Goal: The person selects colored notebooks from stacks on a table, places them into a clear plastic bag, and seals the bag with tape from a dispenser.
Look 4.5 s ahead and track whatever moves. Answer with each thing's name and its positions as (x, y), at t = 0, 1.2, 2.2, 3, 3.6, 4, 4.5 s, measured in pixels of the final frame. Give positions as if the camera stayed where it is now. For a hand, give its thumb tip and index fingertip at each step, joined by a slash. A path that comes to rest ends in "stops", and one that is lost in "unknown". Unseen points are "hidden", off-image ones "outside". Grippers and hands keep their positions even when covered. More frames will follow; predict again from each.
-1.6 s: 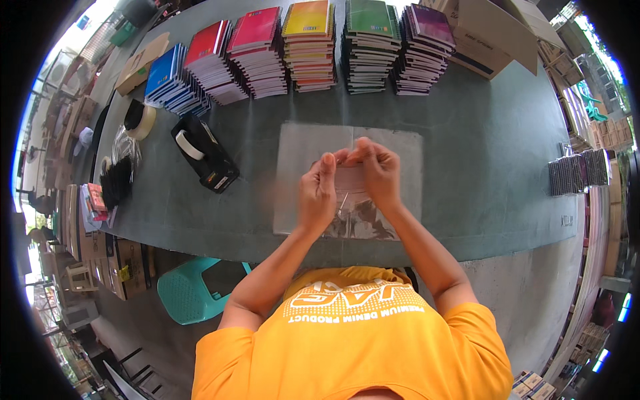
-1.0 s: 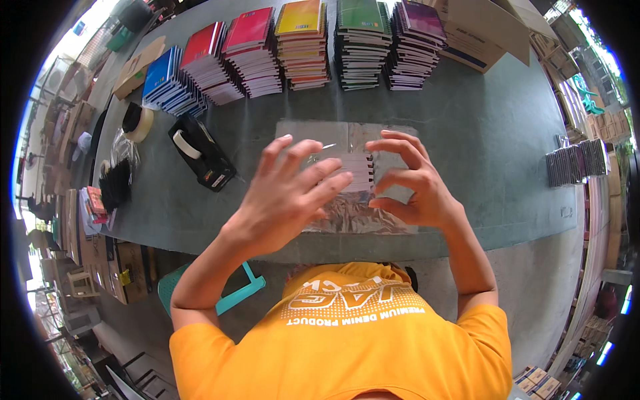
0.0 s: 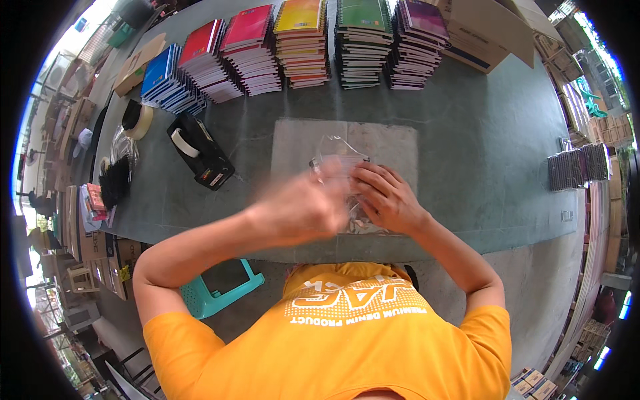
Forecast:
left hand: (322, 218)/(330, 209) (327, 175)/(343, 168) (341, 148)/(335, 141) (334, 194)/(337, 183) (351, 198)/(350, 175) (344, 200)/(329, 148) (331, 174)/(335, 164)
right hand: (362, 202)/(351, 185) (360, 209)/(344, 186) (358, 212)/(342, 197) (353, 204)/(345, 187) (353, 201)/(345, 185) (348, 197)/(348, 183) (354, 177)/(351, 161)

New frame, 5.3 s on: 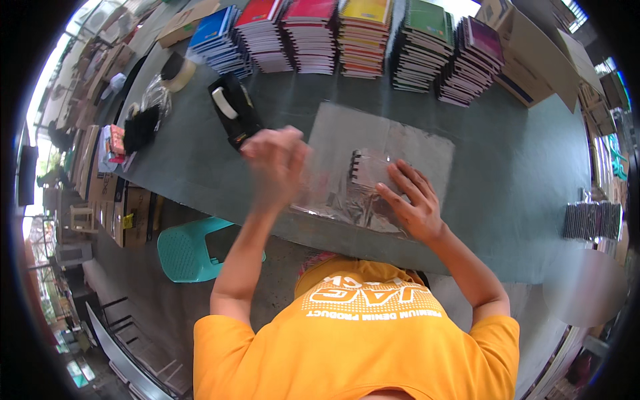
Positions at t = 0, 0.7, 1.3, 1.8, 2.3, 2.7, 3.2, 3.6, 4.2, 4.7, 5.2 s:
plastic-wrapped notebook bundle with purple cover: (377, 175) (372, 172) (369, 176) (369, 173) (491, 231) (594, 218) (588, 220) stops
bunch of spiral notebooks with blue outer cover: hidden hidden hidden hidden hidden hidden hidden hidden (208, 22) (316, 97) (335, 118)
red spiral notebook: (258, 10) (258, 10) (258, 10) (258, 10) (258, 10) (258, 10) (258, 10) (258, 10) (258, 10) (257, 9) (338, 122)
left hand: (297, 151)/(291, 140) (234, 162)/(231, 169) (362, 189)/(350, 200) (346, 189)/(338, 154) (445, 286)/(463, 281) (486, 257)/(496, 247) unknown
right hand: (388, 206)/(379, 186) (386, 200)/(377, 187) (379, 200)/(388, 196) (373, 169)/(385, 157) (474, 250)/(506, 230) (579, 229)/(597, 225) (580, 226)/(592, 221) (533, 205)/(538, 196) (329, 108)/(325, 100) (327, 86)/(317, 91) (351, 113)/(338, 113)

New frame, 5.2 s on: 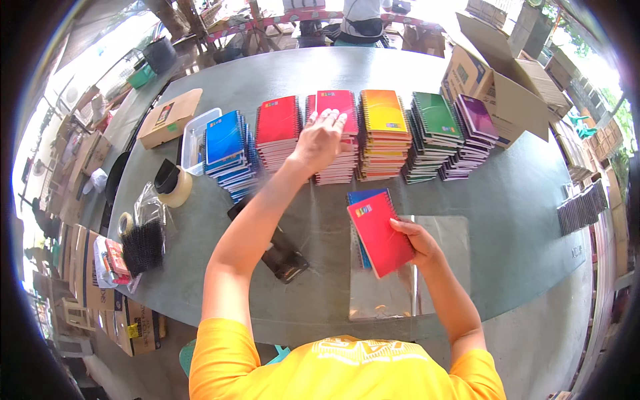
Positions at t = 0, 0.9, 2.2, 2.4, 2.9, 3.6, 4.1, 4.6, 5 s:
bunch of spiral notebooks with blue outer cover: (376, 230) (418, 238) (464, 216) (474, 218) (470, 218) (447, 222) (444, 231) (451, 240) (464, 249)
pink spiral notebook: (335, 110) (426, 237) hidden hidden hidden hidden hidden hidden hidden
yellow spiral notebook: (383, 111) (456, 194) (461, 242) (472, 243) (466, 247) (446, 255) (445, 264) hidden hidden
green spiral notebook: (436, 114) (436, 114) (471, 212) (480, 213) (474, 214) (434, 224) hidden hidden hidden
purple spiral notebook: (478, 116) (478, 116) (475, 114) (484, 119) (478, 112) (457, 217) (462, 205) (460, 204) (477, 215)
green spiral notebook: hidden hidden (490, 120) (490, 120) (490, 120) (489, 132) (468, 226) (462, 218) hidden
green spiral notebook: hidden hidden hidden hidden hidden hidden (478, 129) (457, 245) (481, 254)
yellow spiral notebook: hidden (397, 116) (397, 116) (397, 116) (397, 116) (397, 116) (397, 116) (406, 103) (465, 253)
left hand: (347, 140)/(347, 120) (415, 175)/(433, 169) (478, 132)/(473, 123) (485, 153)/(486, 145) (471, 132)/(471, 131) (453, 149)/(465, 147) (454, 138)/(464, 128) (398, 124)/(398, 113) (477, 149)/(481, 139)
right hand: (392, 224)/(376, 224) (456, 213)/(426, 215) (484, 201)/(465, 208) (494, 202)/(478, 205) (489, 205)/(472, 209) (474, 201)/(452, 204) (471, 211)/(446, 215) (469, 225)/(450, 223) (477, 239)/(459, 236)

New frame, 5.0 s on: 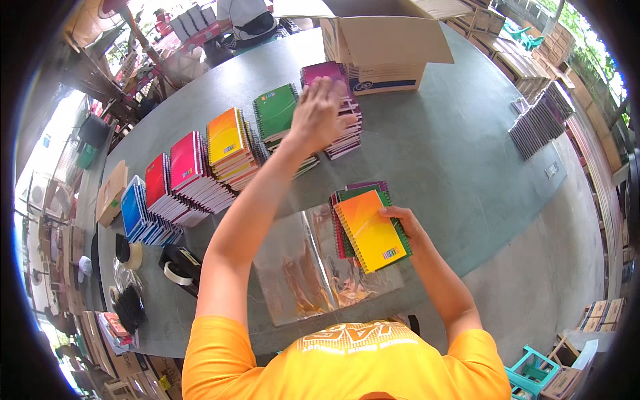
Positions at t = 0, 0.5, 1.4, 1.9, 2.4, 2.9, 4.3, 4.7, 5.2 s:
bunch of spiral notebooks with blue outer cover: (369, 227) (361, 234) (334, 270) (322, 278) (327, 270) (323, 252) (318, 258) stops
left hand: (338, 114)/(340, 101) (351, 90)/(338, 78) (334, 292)/(312, 255) (330, 288)/(288, 254) (331, 282)/(308, 257) (338, 284)/(319, 251) (388, 277)/(379, 277) (377, 283)/(375, 281) (372, 287)/(372, 284)
right hand: (380, 212)/(361, 214) (372, 221)/(357, 219) (344, 237)/(334, 226) (327, 301)/(334, 240) (326, 297)/(333, 248) (330, 266)/(346, 252) (394, 265)/(395, 259) (386, 264)/(387, 260) (373, 269)/(382, 275)

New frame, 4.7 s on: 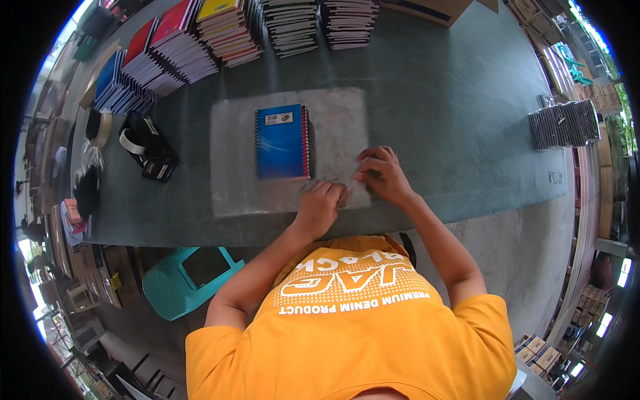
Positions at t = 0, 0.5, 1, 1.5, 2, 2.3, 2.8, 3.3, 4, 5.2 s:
clear plastic wrapping sheet: (290, 152) (289, 151) (284, 153) (275, 150) (278, 153) (272, 152) (275, 154) (275, 155) (272, 152) (287, 154)
left hand: (342, 196)/(340, 192) (334, 195)/(335, 191) (331, 203)/(331, 196) (280, 108)/(269, 91) (308, 96)/(309, 90) (268, 104)/(265, 110) (308, 91)/(311, 83) (245, 121)/(246, 113) (244, 154)/(242, 156) (298, 166)/(286, 170)
right hand: (357, 178)/(360, 173) (341, 176)/(349, 188) (341, 160)/(340, 155) (286, 165)/(298, 133) (289, 168)/(290, 139) (287, 168)/(290, 141) (284, 168)/(288, 140) (285, 172)/(288, 144) (286, 169)/(283, 131) (297, 123)/(271, 91)

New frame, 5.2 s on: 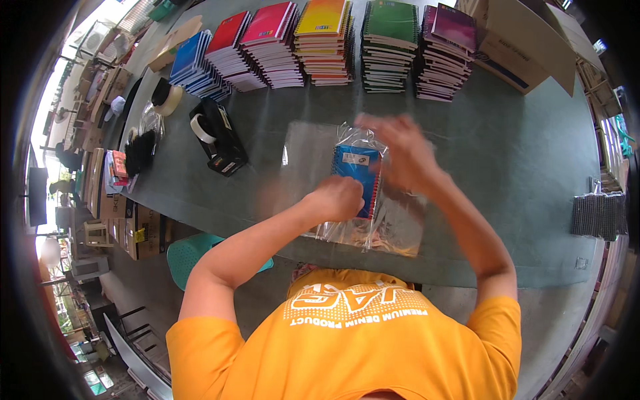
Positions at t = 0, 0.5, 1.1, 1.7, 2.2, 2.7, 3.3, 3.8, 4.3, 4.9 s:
left hand: (361, 201)/(349, 200) (218, 142)/(219, 148) (234, 173)/(230, 171) (352, 175)/(334, 155) (357, 215)/(353, 158) (321, 182)/(332, 167) (299, 337)/(313, 318) (293, 389)/(316, 385) outside (330, 237)/(340, 238)
right hand: (373, 164)/(358, 128) (368, 192)/(367, 181) (365, 195)/(371, 148) (367, 190)/(391, 155) (357, 207)/(375, 166) (380, 221)/(377, 195) (417, 197)/(427, 194) (395, 215)/(404, 210) (393, 219)/(403, 209) (378, 214)/(376, 196)

